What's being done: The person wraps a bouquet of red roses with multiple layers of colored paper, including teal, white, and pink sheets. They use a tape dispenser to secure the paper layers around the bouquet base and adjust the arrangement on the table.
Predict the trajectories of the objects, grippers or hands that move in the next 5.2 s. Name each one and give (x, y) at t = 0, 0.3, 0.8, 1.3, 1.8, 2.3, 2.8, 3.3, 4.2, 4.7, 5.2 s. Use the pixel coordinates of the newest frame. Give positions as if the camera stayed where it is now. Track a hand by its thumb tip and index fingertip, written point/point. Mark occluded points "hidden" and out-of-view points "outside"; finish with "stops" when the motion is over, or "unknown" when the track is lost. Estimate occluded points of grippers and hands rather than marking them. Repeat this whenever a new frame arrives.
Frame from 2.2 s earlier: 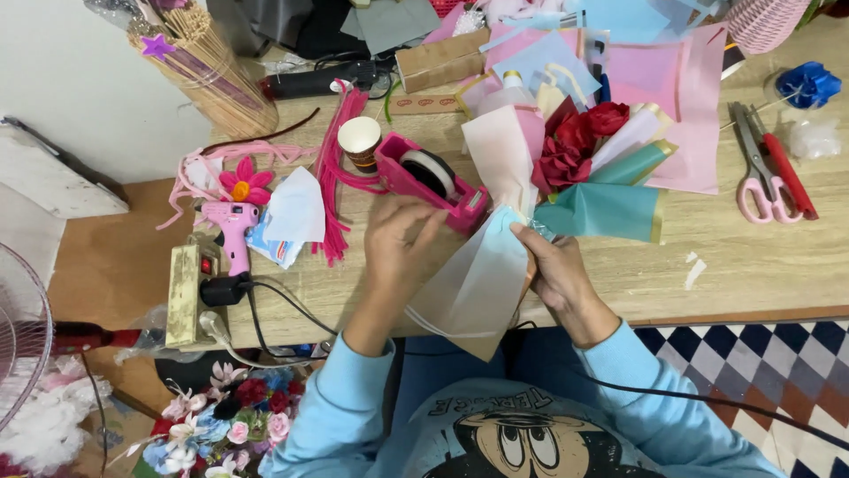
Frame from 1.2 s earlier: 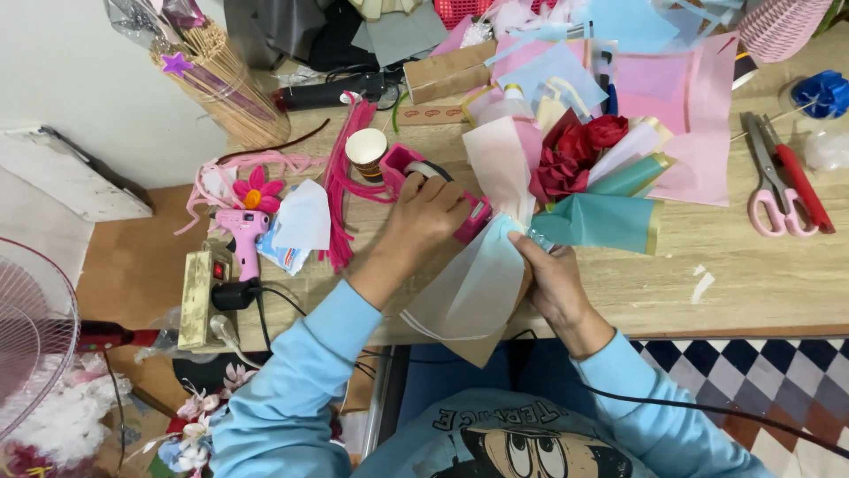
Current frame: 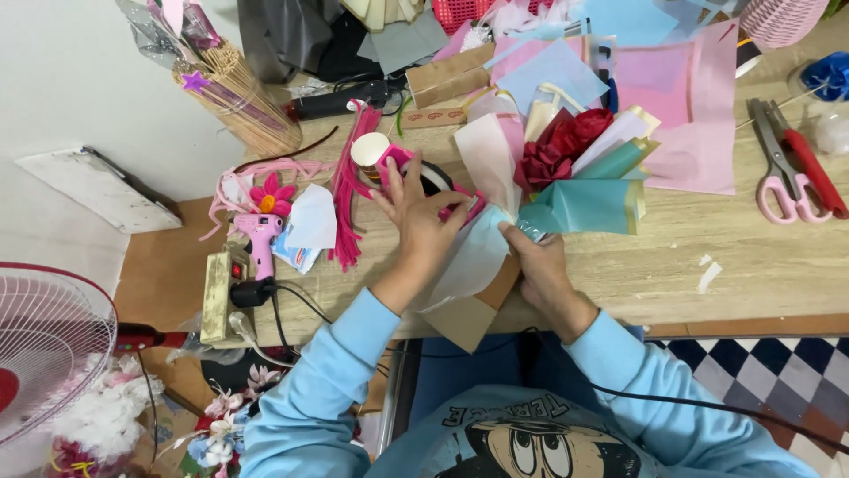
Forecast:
red rose bouquet wrapped in colored paper: (524, 199) (524, 196) (516, 196) (518, 198) (521, 192) (517, 193) (511, 196) (497, 225) (496, 233) stops
left hand: (465, 202)/(465, 197) (477, 207)/(478, 199) (445, 161)/(443, 152) (365, 124)/(359, 122) (340, 122)/(343, 120) (345, 92)/(350, 93) (432, 136)/(429, 134) (459, 210)/(459, 210) (478, 266)/(477, 266) (482, 274)/(481, 276) (475, 273)/(474, 274)
right hand: (497, 226)/(517, 228) (495, 225)/(515, 220) (495, 220)/(516, 217) (499, 221)/(519, 219) (502, 221)/(519, 220) (499, 221)/(519, 222) (492, 227)/(509, 226) (462, 246)/(489, 234) (466, 241)/(479, 240) (459, 245)/(474, 241) (461, 246)/(471, 244)

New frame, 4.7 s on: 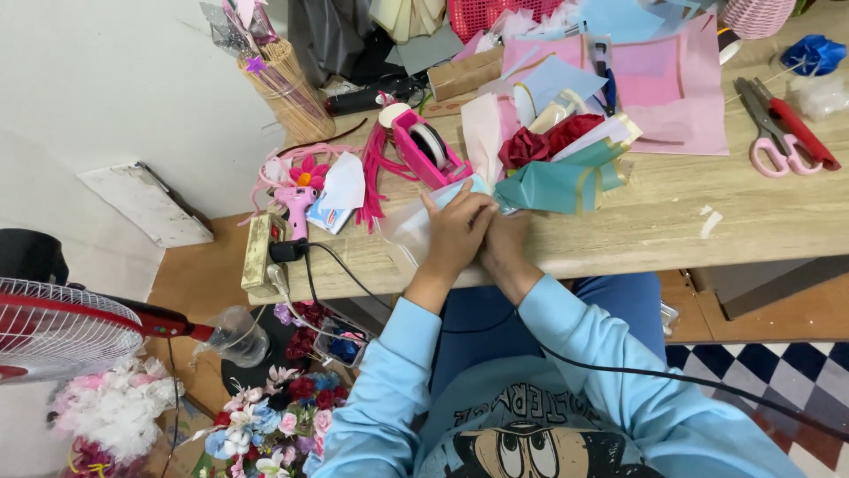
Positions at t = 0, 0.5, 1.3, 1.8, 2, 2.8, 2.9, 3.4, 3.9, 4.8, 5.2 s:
red rose bouquet wrapped in colored paper: (504, 178) (502, 176) (499, 174) (497, 175) (497, 176) (499, 170) (500, 171) (500, 171) (501, 171) (519, 182) (545, 193)
left hand: (496, 207)/(495, 208) (489, 205)/(488, 205) (494, 214)/(493, 214) (489, 222)/(490, 217) (487, 224)/(492, 217) (445, 191)/(403, 129) (461, 192)/(411, 123) (474, 189)/(430, 124) (454, 187)/(390, 131) (462, 185)/(418, 124) (463, 177)/(432, 132)
right hand: (475, 197)/(489, 197) (477, 191)/(486, 195) (506, 187)/(477, 198) (490, 205)/(491, 201) (499, 203)/(492, 207) (492, 208)/(498, 201) (494, 209)/(499, 202) (491, 199)/(500, 196) (492, 200)/(505, 199) (499, 210)/(514, 215) (525, 230)/(540, 238)

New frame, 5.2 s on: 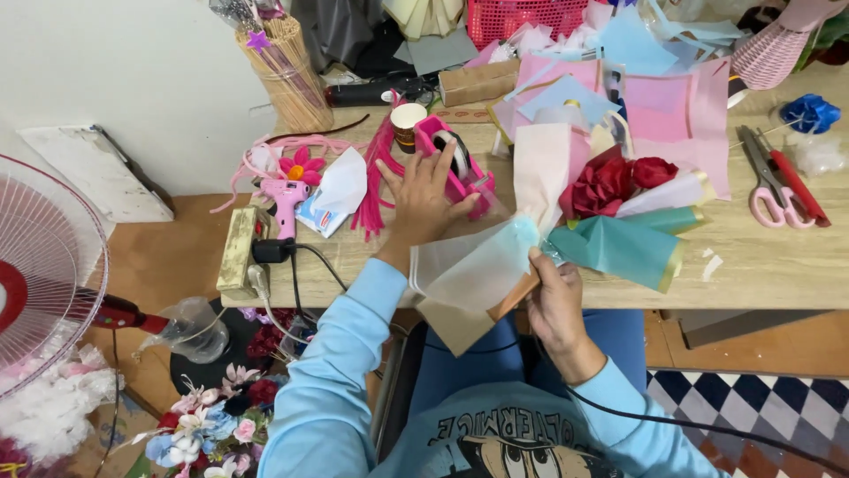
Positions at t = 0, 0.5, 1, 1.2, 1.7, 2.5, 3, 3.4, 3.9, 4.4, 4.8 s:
red rose bouquet wrapped in colored paper: (557, 219) (566, 219) (564, 220) (564, 215) (590, 237) (593, 271) (581, 231) (571, 200) (619, 174) (637, 186) (636, 184)
left hand: (478, 194)/(451, 142) (487, 199)/(486, 192) (492, 196)/(491, 195) (499, 194)/(495, 196) (511, 217)/(503, 225) (527, 280)/(526, 292) (483, 258)/(498, 245) (554, 262)/(528, 230) (507, 281)/(495, 259) (466, 278)/(460, 233) (458, 278)/(450, 237)
right hand: (532, 254)/(545, 264) (544, 253)/(554, 259) (542, 253)/(552, 257) (542, 250)/(553, 258) (559, 273)/(563, 292) (561, 311)/(568, 324) (567, 286)/(567, 272) (561, 249)/(572, 210) (595, 228)/(608, 199) (602, 237)/(612, 211) (602, 234)/(612, 205)

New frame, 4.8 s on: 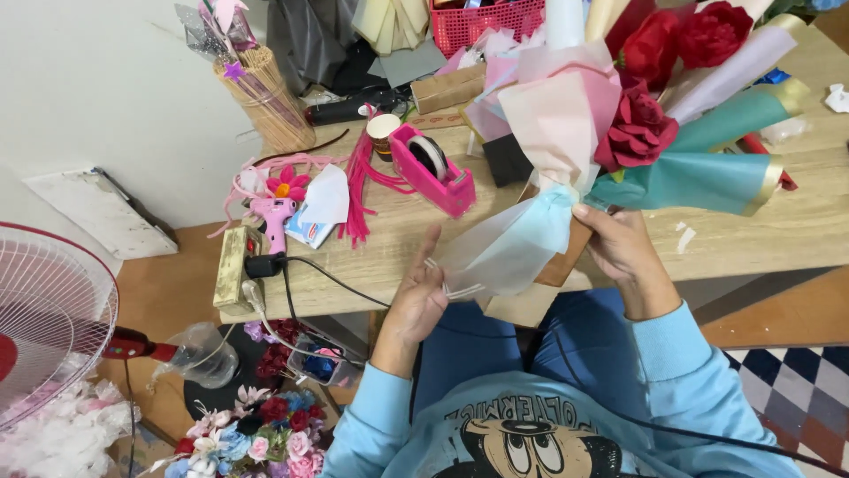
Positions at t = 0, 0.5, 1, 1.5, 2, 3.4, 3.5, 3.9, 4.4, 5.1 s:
red rose bouquet wrapped in colored paper: (594, 159) (557, 149) (493, 157) (434, 149) (514, 132) (507, 131) stops
pink wrapping paper sheet: (656, 115) (656, 115) (656, 115) (638, 117) (647, 119) (690, 156) (644, 130) (668, 133) (604, 173) (595, 178)
left hand: (441, 268)/(432, 231) (432, 254)/(412, 216) (500, 200)/(487, 184) (465, 186)/(453, 189) (528, 159)/(522, 158) (619, 191)/(635, 182) (590, 168)/(588, 165) (563, 118)/(543, 88) (572, 166)/(567, 116) (562, 155)/(558, 125)
right hand: (574, 212)/(581, 185) (562, 200)/(565, 185) (555, 204)/(555, 173) (639, 127)/(675, 109) (676, 110)/(704, 93) (734, 186)/(796, 154) (779, 176)/(830, 170) (707, 140)/(724, 92) (634, 164)/(636, 128) (630, 150)/(624, 133)

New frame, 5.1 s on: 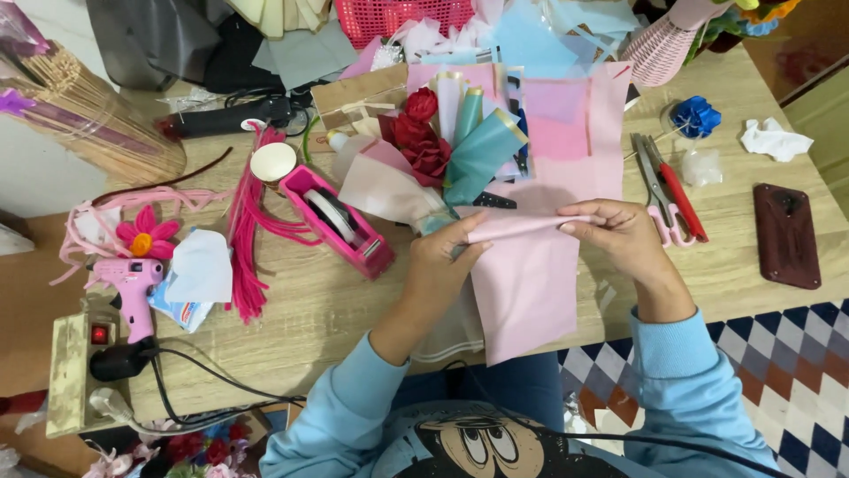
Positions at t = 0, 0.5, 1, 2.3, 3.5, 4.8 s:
pink wrapping paper sheet: (525, 279) (546, 260) (544, 269) (534, 270) (567, 293) (561, 304)
left hand: (489, 243)/(486, 208) (498, 220)/(505, 211) (497, 221)/(501, 210) (508, 225)/(509, 191) (522, 248)/(523, 247) (535, 255)/(542, 260)
right hand: (564, 229)/(559, 207) (578, 188)/(578, 185) (565, 216)/(577, 212) (529, 208)/(532, 210) (585, 217)/(588, 220) (560, 243)/(552, 241)

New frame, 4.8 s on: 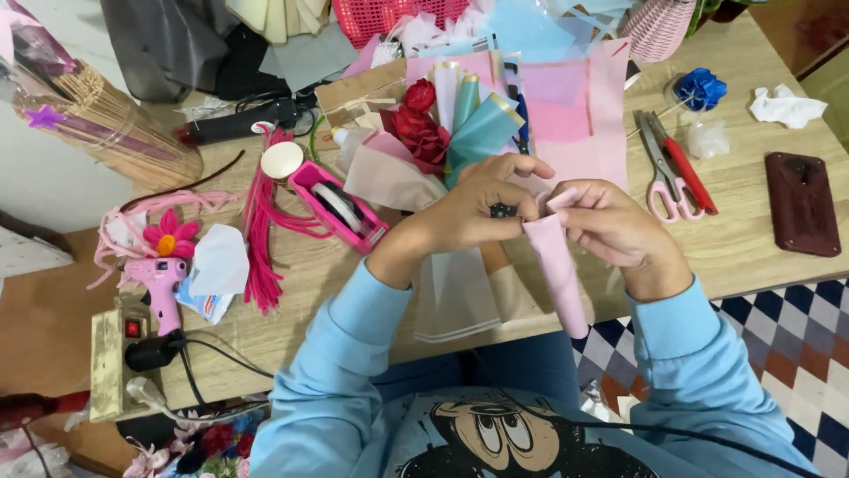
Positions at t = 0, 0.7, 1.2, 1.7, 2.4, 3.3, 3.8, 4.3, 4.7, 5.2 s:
red rose bouquet wrapped in colored paper: (431, 162) (431, 162) (431, 162) (431, 162) (429, 174) (448, 191) (489, 205) (477, 225) (446, 225) (435, 226)
pink wrapping paper sheet: (557, 272) (532, 266) (536, 271) (550, 256) (518, 249) (517, 286) (510, 337) (485, 330) (456, 319) (443, 321)
left hand: (529, 227)/(536, 231) (493, 209)/(486, 199) (501, 219)/(496, 206) (491, 190)/(483, 177) (448, 221)/(410, 214) (473, 239)/(412, 204) (473, 270)/(445, 222) (361, 250)/(357, 247) (347, 257)/(342, 259) (362, 266)/(357, 266)
right hand: (554, 214)/(547, 214) (523, 211)/(525, 210) (502, 222)/(504, 213) (502, 200)/(507, 197) (467, 206)/(470, 202) (476, 236)/(481, 227) (476, 263)/(487, 244) (472, 261)/(477, 271) (437, 256)/(445, 269) (425, 257)/(434, 270)

